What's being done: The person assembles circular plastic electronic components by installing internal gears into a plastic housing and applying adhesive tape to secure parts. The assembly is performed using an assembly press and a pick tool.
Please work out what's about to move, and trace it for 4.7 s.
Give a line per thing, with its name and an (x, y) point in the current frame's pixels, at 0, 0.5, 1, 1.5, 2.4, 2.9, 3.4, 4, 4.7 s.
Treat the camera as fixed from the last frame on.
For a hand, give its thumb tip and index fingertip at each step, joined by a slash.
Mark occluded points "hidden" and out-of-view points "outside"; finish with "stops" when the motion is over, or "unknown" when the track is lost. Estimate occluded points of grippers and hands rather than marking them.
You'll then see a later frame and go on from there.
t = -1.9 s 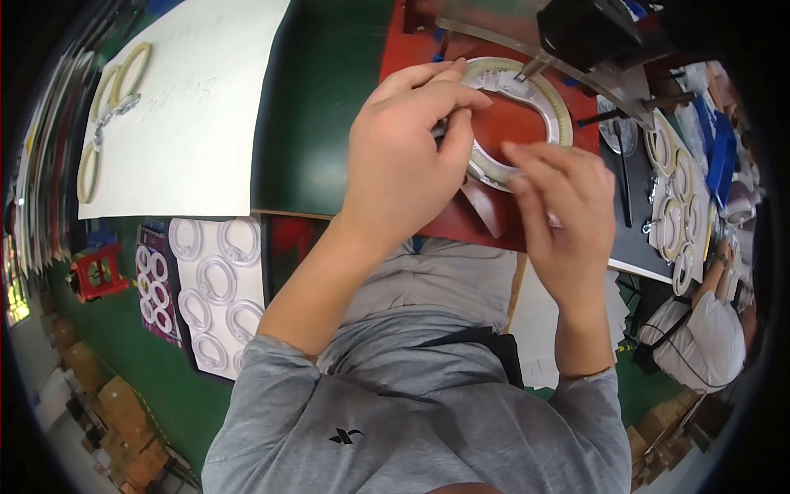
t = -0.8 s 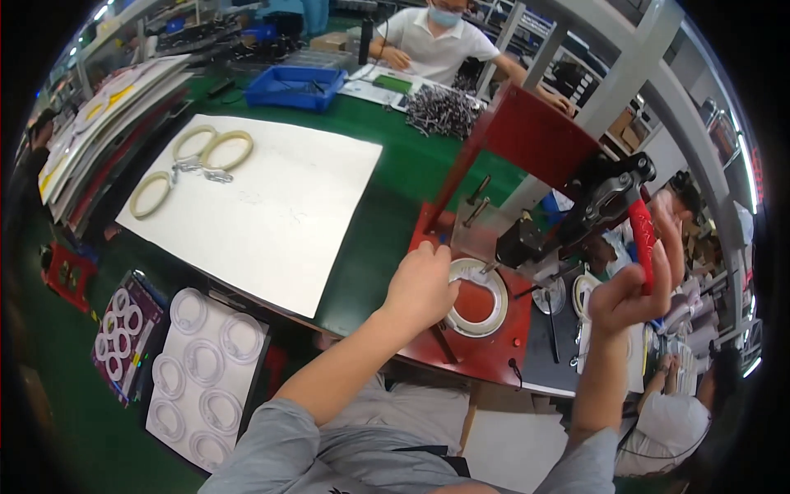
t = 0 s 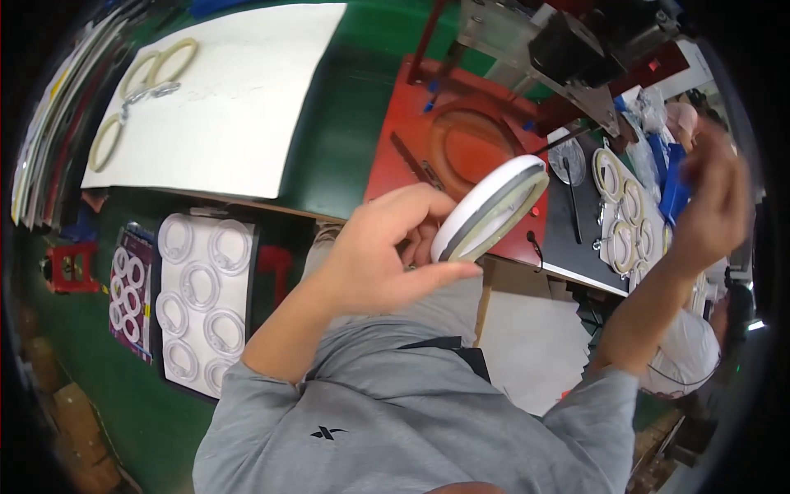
white housing assembled with yellow gear ring: (490, 210) (605, 265) (662, 253) (660, 250) hidden hidden hidden hidden hidden
white circular plastic housing: (200, 285) (200, 285) (200, 285) (200, 285) (196, 287) (200, 284) (217, 291) (468, 152) (460, 145)
left hand: (467, 272)/(457, 226) (504, 318)/(513, 301) (459, 339)/(459, 335) (456, 329)/(456, 326) (215, 277)/(205, 278) (221, 291)/(209, 286) (197, 292)/(202, 283) (455, 206)/(473, 178) (342, 113)/(341, 75)
right hand: (685, 148)/(678, 125) (635, 291)/(616, 280) (660, 275)/(657, 263) (656, 252)/(650, 246) (386, 298)/(383, 315) (373, 302)/(370, 309) (371, 295)/(367, 300) (374, 306)/(370, 310) (357, 309)/(357, 313)

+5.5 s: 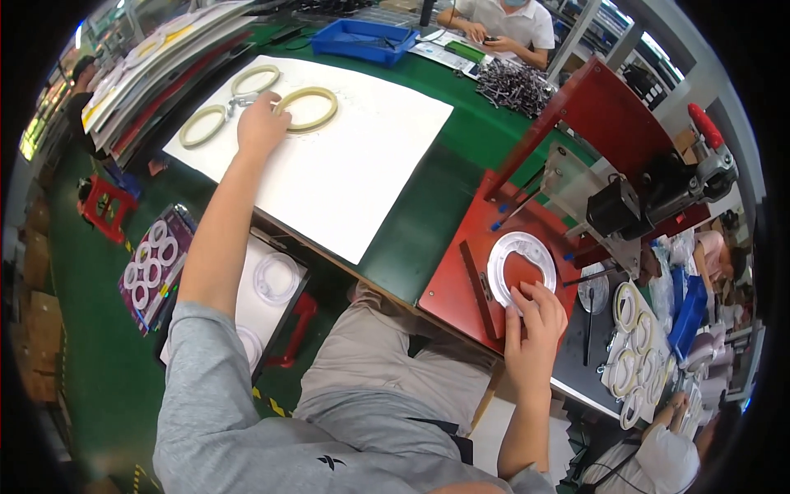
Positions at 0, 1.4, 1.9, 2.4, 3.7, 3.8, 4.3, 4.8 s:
yellow gear ring with metal clasp: (305, 110) (508, 352) (509, 336) (492, 333) (504, 347) (500, 345) (485, 367) (491, 373)
black-handled brush: (589, 327) (589, 327) (589, 319) (605, 302) (593, 341) (566, 333) (514, 327) (542, 375)
left hand: (283, 113)/(278, 102) (458, 352)/(472, 325) (463, 328)/(475, 305) (451, 327)/(465, 304) (457, 310)/(487, 299) (444, 298)/(479, 291) (433, 312)/(470, 300) (459, 338)/(489, 329)
right hand: (513, 313)/(520, 293) (527, 350)/(533, 340) (588, 336)/(601, 334) (604, 318)/(607, 322) (602, 361)/(603, 348) (580, 362)/(587, 345) (548, 355)/(551, 336) (571, 397)/(578, 386)

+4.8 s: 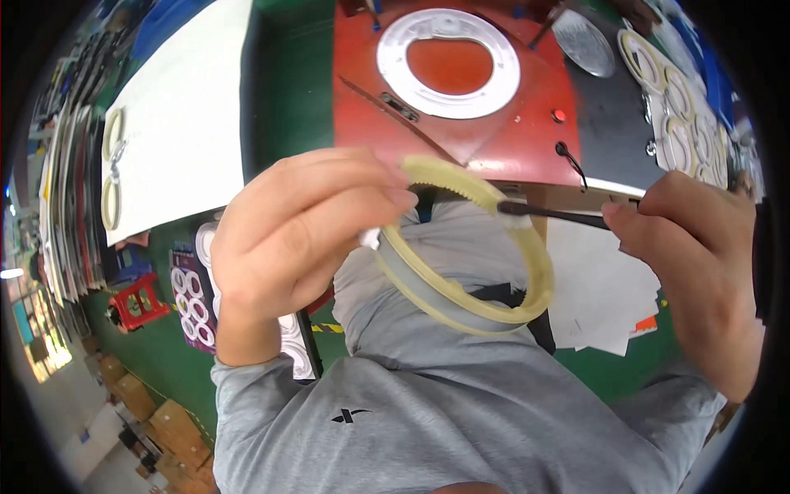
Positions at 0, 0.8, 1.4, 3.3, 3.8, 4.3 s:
yellow gear ring with metal clasp: (462, 245) (457, 203) (487, 105) (480, 36) (475, 41) (446, 31)
black-handled brush: (562, 216) (618, 81) (619, 103) stops
left hand: (376, 215)/(398, 182) (361, 198)/(371, 157) (430, 96)/(409, 79) (508, 70)/(483, 33) (500, 79)/(473, 44) (454, 64)/(438, 33)
right hand: (630, 246)/(637, 225) (633, 105)/(635, 98) (514, 134)/(524, 93) unknown

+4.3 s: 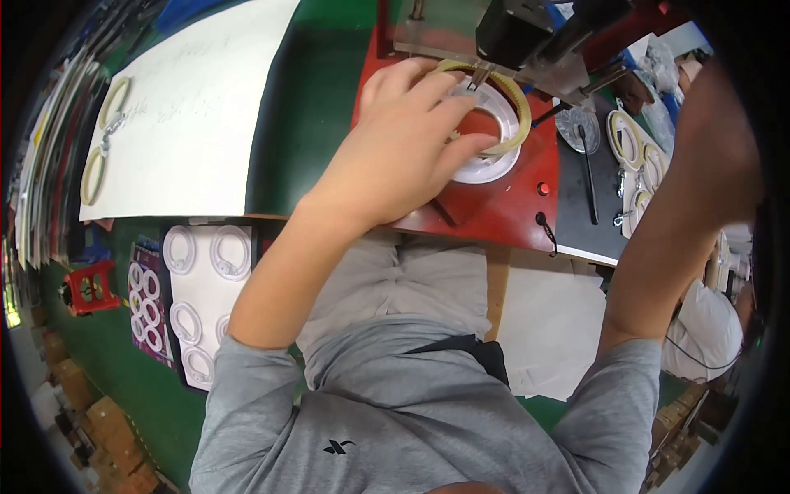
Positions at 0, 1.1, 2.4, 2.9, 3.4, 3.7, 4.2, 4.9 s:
yellow gear ring with metal clasp: (478, 107) (500, 123) (496, 123) (493, 121) (494, 123) (493, 120) (495, 131) (487, 138)
left hand: (475, 142)/(470, 108) (377, 148)/(378, 120) (463, 170)/(471, 162) (441, 171)/(447, 162) (441, 176)/(446, 168) (429, 193)/(444, 175) (411, 200)/(443, 168) (441, 146)/(431, 128)

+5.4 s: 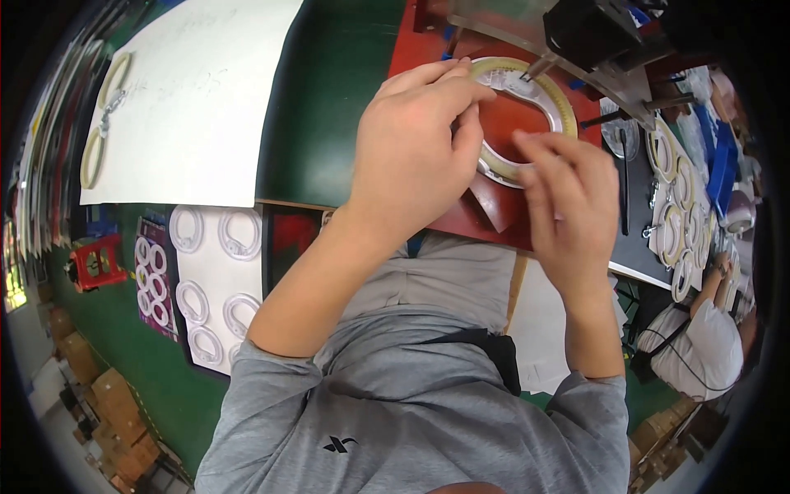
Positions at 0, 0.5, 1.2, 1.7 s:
white circular plastic housing: (512, 123) (508, 125) (498, 123) (499, 105)
yellow gear ring with metal clasp: (515, 120) (507, 120) (501, 120) (504, 104)
left hand: (469, 105)/(482, 89) (475, 101)/(487, 89) (464, 101)/(443, 72) (482, 93)/(455, 89)
right hand: (528, 169)/(531, 134) (525, 114)/(545, 79) unknown

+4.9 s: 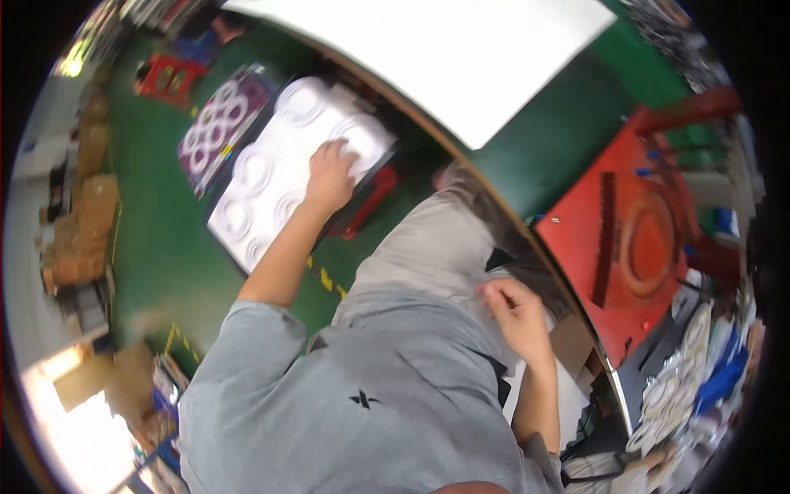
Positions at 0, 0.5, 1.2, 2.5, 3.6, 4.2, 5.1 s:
white circular plastic housing: (358, 142) (395, 210) (652, 243) (643, 241) stops
yellow gear ring with metal clasp: outside outside outside (419, 249) (597, 339) (599, 315) (596, 319)
left hand: (345, 179)/(350, 155) (365, 206)/(372, 188) outside (409, 201)/(404, 231) (530, 300)/(552, 282) (553, 278)/(575, 255) (550, 282)/(572, 260)
right hand: (487, 291)/(481, 291) (497, 323)/(508, 299) (621, 285)/(640, 256) (427, 281)/(424, 273) (630, 355)/(603, 351) (652, 333)/(654, 339) (671, 340)/(674, 340)

